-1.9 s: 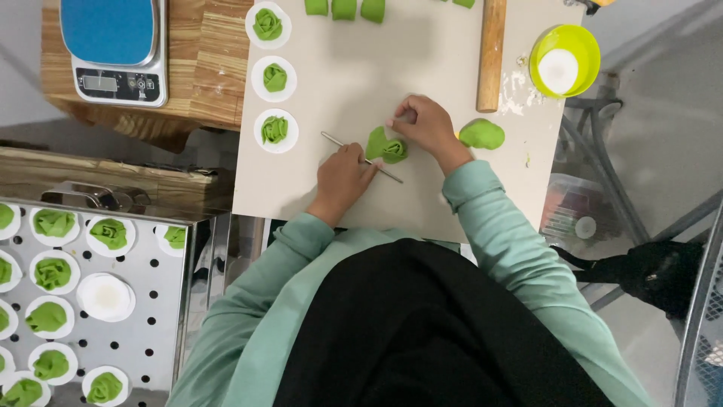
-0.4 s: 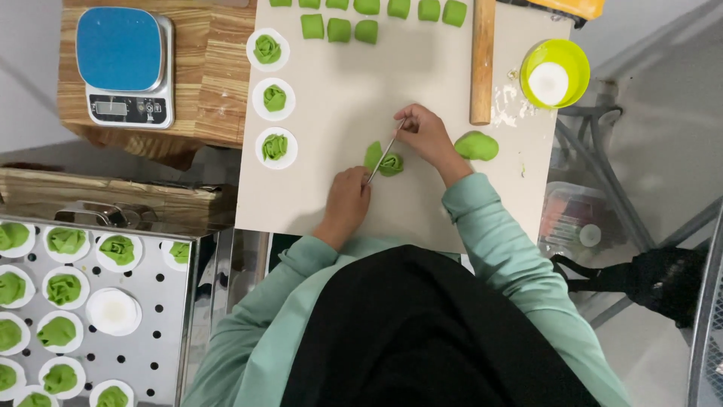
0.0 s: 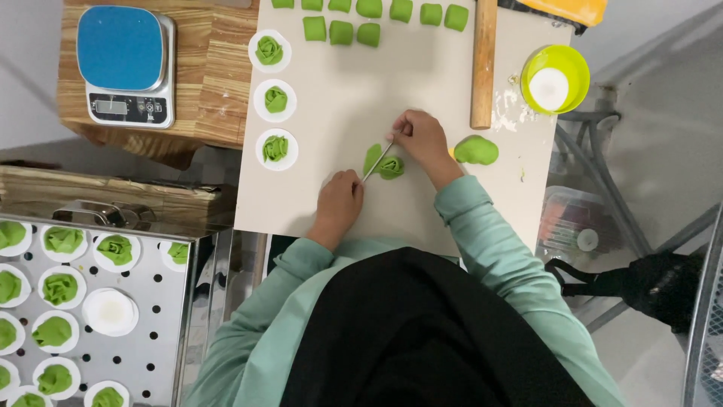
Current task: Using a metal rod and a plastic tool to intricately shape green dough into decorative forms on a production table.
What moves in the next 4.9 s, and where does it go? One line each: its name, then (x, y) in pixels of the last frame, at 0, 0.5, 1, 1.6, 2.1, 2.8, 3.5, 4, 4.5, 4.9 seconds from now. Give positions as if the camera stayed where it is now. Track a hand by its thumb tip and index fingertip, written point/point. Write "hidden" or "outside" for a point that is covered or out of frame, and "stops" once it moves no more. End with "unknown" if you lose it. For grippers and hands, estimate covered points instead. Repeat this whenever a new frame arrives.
left hand: (358, 184)/(356, 189) (355, 177)/(349, 179) (361, 181)/(352, 183) (354, 174)/(346, 183) (350, 167)/(341, 174) (358, 177)/(351, 183) (365, 182)/(357, 184) (356, 173)/(347, 180) stops
right hand: (393, 138)/(396, 131) (387, 133)/(394, 129) (390, 145)/(393, 139) (384, 137)/(392, 134) (377, 131)/(391, 126) (391, 144)/(399, 139) (395, 150)/(399, 145) (385, 141)/(394, 137) (391, 148)/(397, 144) (391, 146)/(398, 143)

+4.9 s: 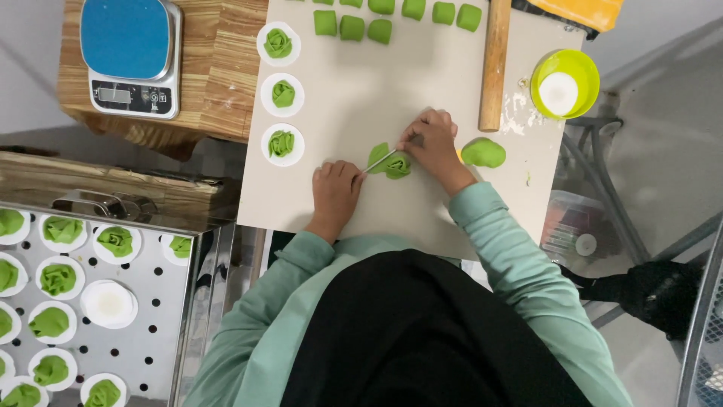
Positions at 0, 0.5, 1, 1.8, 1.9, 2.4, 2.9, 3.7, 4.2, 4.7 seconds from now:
thin metal rod: (382, 159) (378, 151) (379, 157) (386, 160) (387, 156) (380, 149) (380, 151) (381, 147) (379, 144) (385, 150)
left hand: (364, 173)/(355, 177) (357, 164)/(348, 169) (361, 170)/(355, 171) (362, 174)/(355, 178) (363, 171)/(355, 177) (352, 151)/(344, 156) (351, 148)/(346, 153) (349, 145)/(351, 139) (343, 138)/(347, 128) (350, 153)/(348, 134)
right hand: (398, 146)/(405, 143) (392, 134)/(404, 133) (399, 143)/(406, 139) (408, 141)/(412, 138) (407, 141)/(413, 138) (403, 130)/(415, 134) (405, 137)/(415, 137) (403, 129)/(412, 129) (400, 126)/(414, 130) (406, 135)/(416, 124)

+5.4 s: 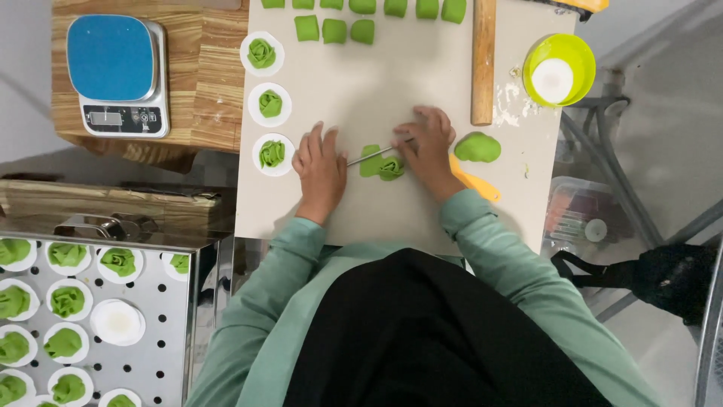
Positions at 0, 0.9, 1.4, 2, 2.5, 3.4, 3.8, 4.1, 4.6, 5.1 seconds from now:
thin metal rod: (373, 155) (371, 163) (364, 159) (375, 163) (379, 183) (371, 192) (364, 192) (365, 191) (370, 193) (361, 179)
left hand: (343, 155)/(335, 134) (351, 176)/(346, 178) (349, 172)/(342, 166) (351, 148)/(351, 142) (362, 155)/(371, 151) (350, 166)/(364, 147) (340, 169)/(352, 151) (340, 171)/(352, 150) (352, 179)/(359, 147) (345, 188)/(344, 155)
right hand: (395, 141)/(398, 131) (392, 140)/(398, 140) (386, 139)/(388, 132) (404, 172)/(404, 167) (385, 211)/(388, 190) (375, 209)/(387, 211) (370, 213)/(385, 212) (376, 203)/(385, 206) (377, 209)/(386, 203) (382, 203)/(390, 203)

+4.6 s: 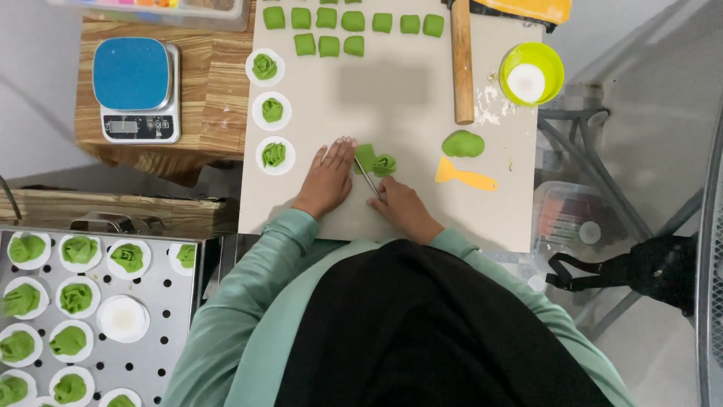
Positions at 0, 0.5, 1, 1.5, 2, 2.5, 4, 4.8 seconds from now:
thin metal rod: (365, 175) (350, 162) (413, 106) (399, 92) stops
orange plastic scraper: (465, 176) (465, 176) (465, 176) (462, 174) (455, 192) (441, 177) (344, 131) (386, 103)
left hand: (349, 176)/(355, 145) (343, 184)/(341, 153) (343, 182)/(340, 152) (337, 205)/(331, 176) (334, 202)/(328, 176) (347, 185)/(339, 160) (348, 171)/(342, 151) (365, 168)/(361, 167)
right hand: (373, 199)/(382, 195) (378, 195)/(385, 196) (420, 146)/(428, 152) (464, 204)/(473, 185) (472, 199)/(474, 190) (450, 182)/(457, 184) (338, 127)/(347, 125) (395, 92)/(393, 99)

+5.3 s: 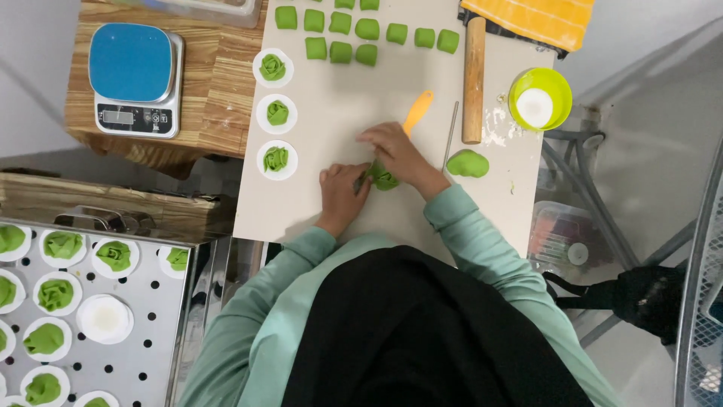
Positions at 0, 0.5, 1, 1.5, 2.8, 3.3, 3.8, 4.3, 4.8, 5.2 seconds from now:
left hand: (370, 176)/(370, 170) (367, 178)/(368, 171) (366, 177)/(367, 168) (367, 185)/(369, 168) (379, 189)/(377, 167) (382, 190)/(374, 165) (383, 193)/(377, 165) (381, 198)/(373, 169) (383, 204)/(368, 169) (388, 209)/(374, 172)
right hand: (380, 144)/(356, 137) (375, 174)/(356, 164) (368, 167)/(370, 166) (372, 165)/(374, 167) (386, 162)/(380, 164) (388, 164)/(384, 162) (387, 165)/(384, 162) (391, 161)/(387, 157) stops

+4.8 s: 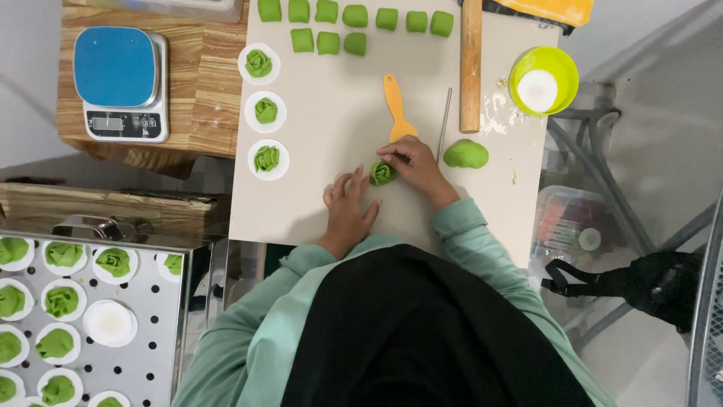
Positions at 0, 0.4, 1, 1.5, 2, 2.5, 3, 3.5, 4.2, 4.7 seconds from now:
orange plastic scraper: (396, 109) (396, 109) (396, 109) (396, 109) (396, 109) (402, 108) (393, 105) (385, 116) (377, 111) (359, 135)
left hand: (378, 200)/(361, 165) (383, 205)/(367, 168) (381, 206)/(365, 169) (368, 175)/(372, 163) (372, 171)/(372, 164) (382, 182)/(380, 165) (395, 188)/(385, 159) (396, 192)/(388, 163) (352, 170)/(351, 156) (349, 170)/(350, 157)
right hand: (384, 156)/(380, 152) (385, 154)/(381, 152) (388, 153)/(383, 149) (390, 151)/(386, 149) (395, 146)/(391, 143) (397, 127)/(406, 104) (389, 125)/(394, 93) (386, 126)/(392, 96) (375, 119)/(380, 116) (358, 145)/(369, 138)

